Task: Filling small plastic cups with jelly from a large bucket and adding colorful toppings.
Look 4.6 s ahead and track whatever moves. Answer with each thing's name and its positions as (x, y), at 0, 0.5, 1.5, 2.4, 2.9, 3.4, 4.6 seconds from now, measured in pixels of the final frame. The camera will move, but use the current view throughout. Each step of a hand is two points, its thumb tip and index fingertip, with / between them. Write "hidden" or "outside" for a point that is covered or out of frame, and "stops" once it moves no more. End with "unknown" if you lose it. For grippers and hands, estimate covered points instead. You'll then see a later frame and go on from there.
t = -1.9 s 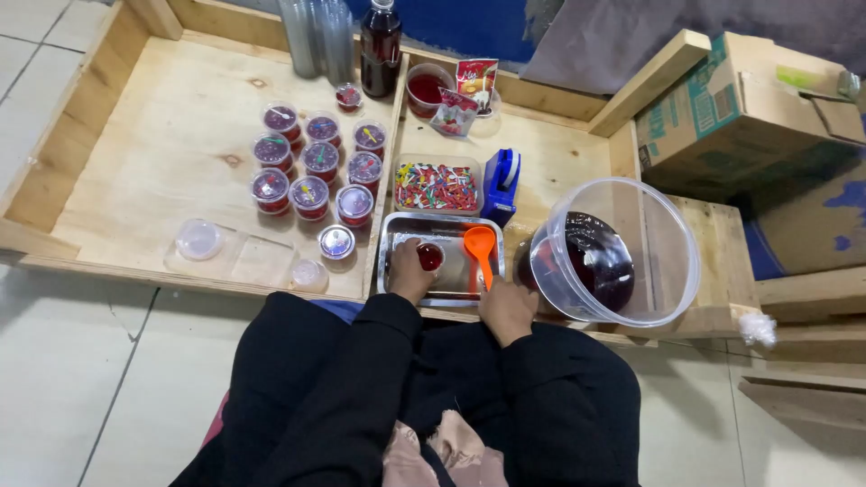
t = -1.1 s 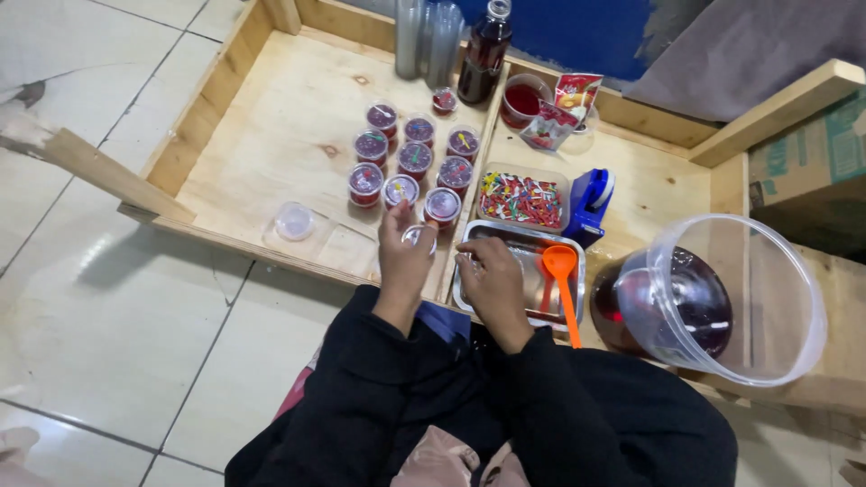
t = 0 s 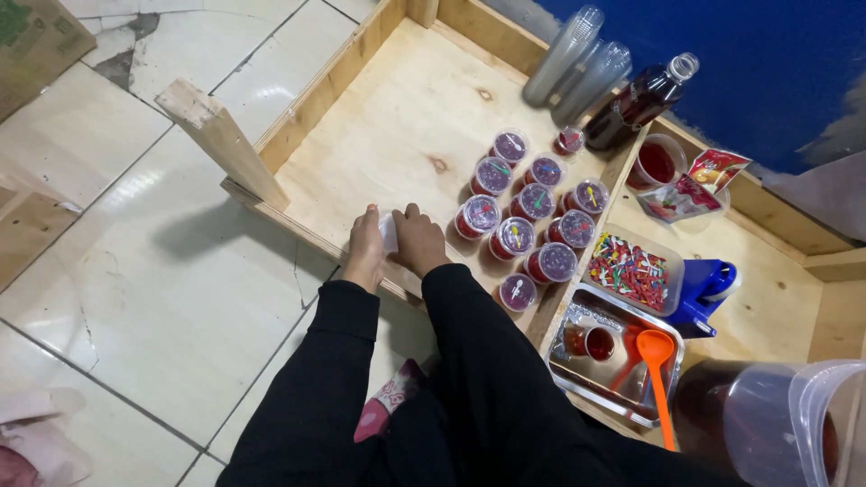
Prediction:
clear round plastic lid: (388, 231) (393, 231) (476, 247) (582, 342) (577, 339) (579, 344) (583, 345)
left hand: (369, 203)/(371, 211) (376, 206)/(375, 208) (444, 259)/(443, 228) (587, 326)/(584, 311) (571, 337)/(567, 328) (574, 342)/(573, 334) (579, 336)/(573, 333)
right hand: (393, 257)/(399, 214) (394, 256)/(404, 215) (472, 266)/(482, 236) (586, 350)/(593, 336) (590, 351)/(595, 338) (587, 353)/(594, 342) (603, 349)/(597, 347)

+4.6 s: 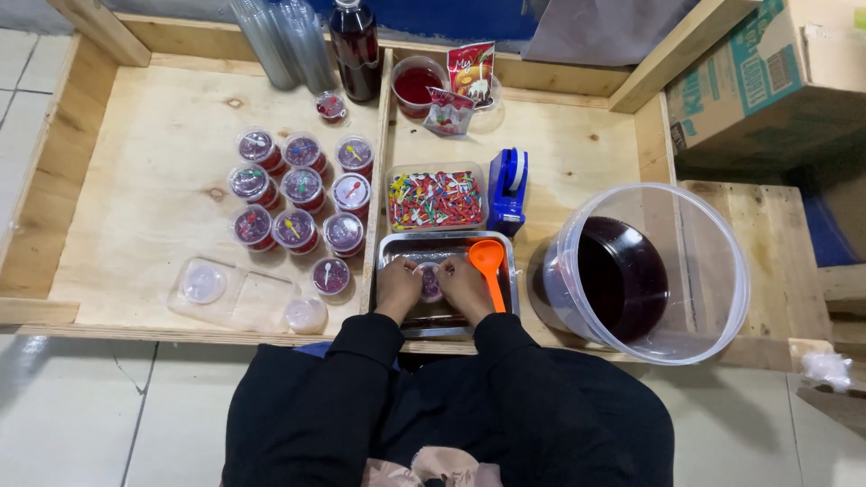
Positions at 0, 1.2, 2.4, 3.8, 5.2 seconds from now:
right hand: (437, 274)/(438, 274) (437, 292)/(449, 275) (448, 275)/(446, 269) (439, 281)/(440, 271) (437, 283)/(442, 270)

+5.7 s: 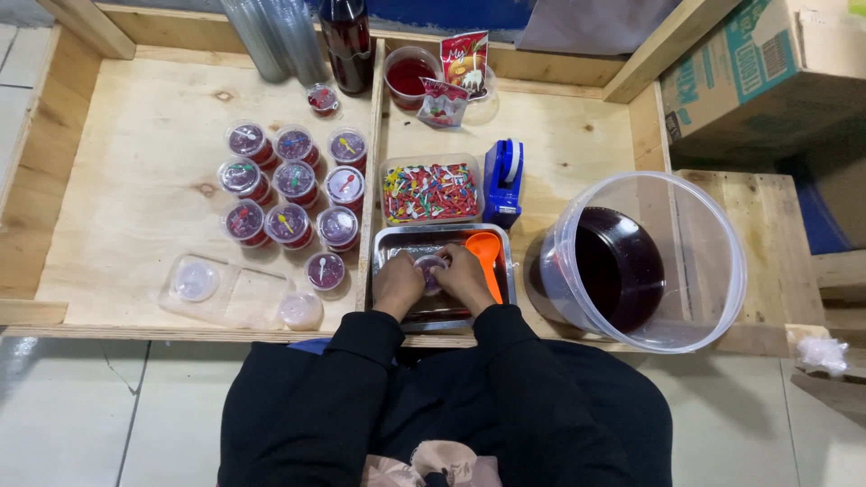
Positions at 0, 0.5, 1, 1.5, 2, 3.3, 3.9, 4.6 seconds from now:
left hand: (417, 270)/(413, 271) (418, 270)/(415, 271) (418, 272)/(414, 271) (418, 271)/(410, 267) (418, 272)/(410, 267) (421, 274)/(408, 259) (416, 260)/(412, 257) (405, 223)/(405, 218)
right hand: (432, 273)/(436, 260) (434, 272)/(438, 259) (433, 272)/(438, 259) (433, 268)/(440, 259) (434, 270)/(440, 258) (435, 266)/(440, 257) (434, 274)/(438, 258) (460, 216)/(459, 208)

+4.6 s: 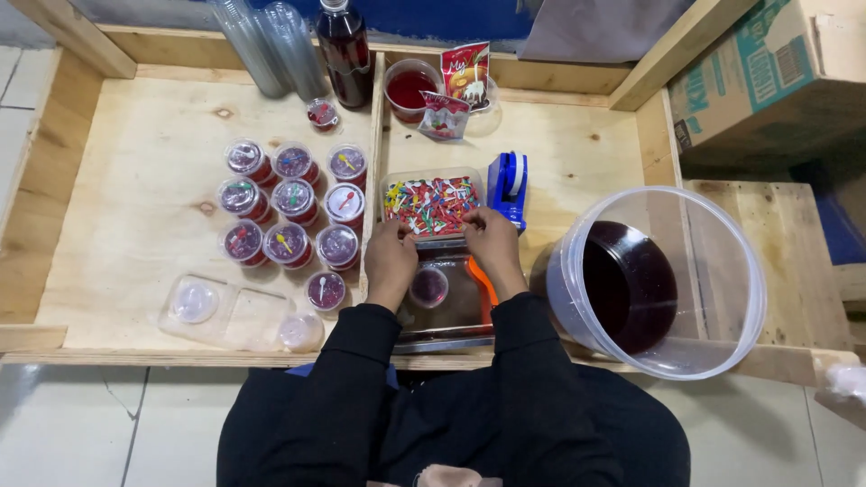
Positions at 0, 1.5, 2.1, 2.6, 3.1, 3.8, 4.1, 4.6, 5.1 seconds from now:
tiny green plastic spoon: hidden (425, 243) (428, 280) hidden hidden hidden hidden (429, 293) (429, 293)
left hand: (408, 240)/(408, 234) (417, 256)/(422, 249) (417, 295)/(419, 291) (419, 295)/(418, 289) (445, 283)/(444, 272) (496, 262)/(499, 239) (510, 267)/(515, 241) (513, 270)/(523, 242) (507, 273)/(519, 244)
right hand: (464, 231)/(463, 223) (434, 242)/(436, 237) (438, 290)/(433, 283) (440, 292)/(435, 293) (519, 247)/(526, 233) (526, 233)/(524, 230) (525, 227)/(524, 227) (529, 240)/(528, 243) (521, 246)/(516, 251)

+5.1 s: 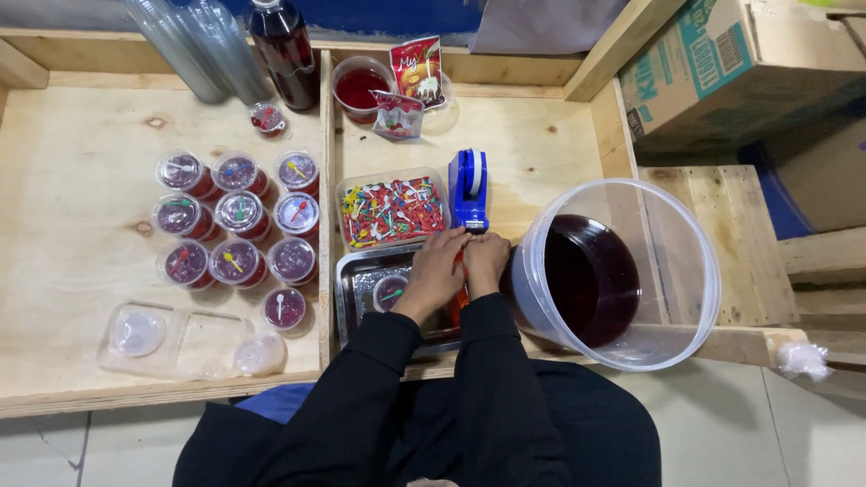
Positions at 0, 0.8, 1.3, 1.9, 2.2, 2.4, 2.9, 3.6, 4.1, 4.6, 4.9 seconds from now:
strip of clear tape: (471, 233) (380, 298) (377, 326) (383, 303) (379, 291) (379, 288) hidden hidden hidden hidden hidden
left hand: (460, 268)/(469, 238) (368, 316)/(369, 296) (383, 331)/(383, 326) (373, 318)/(372, 315) (376, 305)/(362, 295) stops
right hand: (474, 240)/(470, 245) (398, 301)/(396, 293) (380, 326)/(381, 320) (396, 294)/(399, 288) (384, 290)/(385, 285) (382, 288)/(382, 283) (381, 294)/(382, 290) (377, 297)/(381, 292) (379, 297)/(382, 292) (378, 296)/(387, 285) (375, 297)/(388, 285)

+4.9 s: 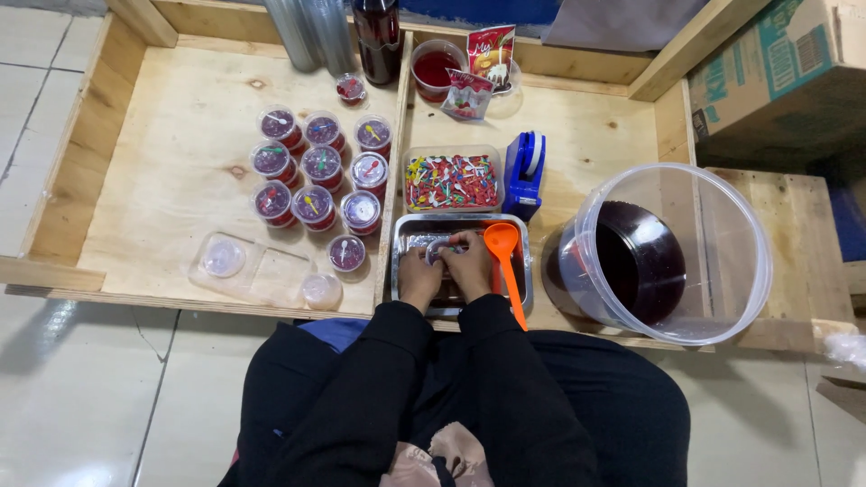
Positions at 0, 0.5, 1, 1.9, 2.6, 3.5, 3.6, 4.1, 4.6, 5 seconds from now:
right hand: (436, 255)/(448, 247) (442, 245)/(447, 243) (441, 255)/(444, 243) (443, 251)/(444, 245) (442, 252)/(444, 246) (452, 244)/(452, 240) (453, 245)/(453, 237) (440, 262)/(446, 240) (451, 261)/(457, 237) (457, 248)/(460, 237)

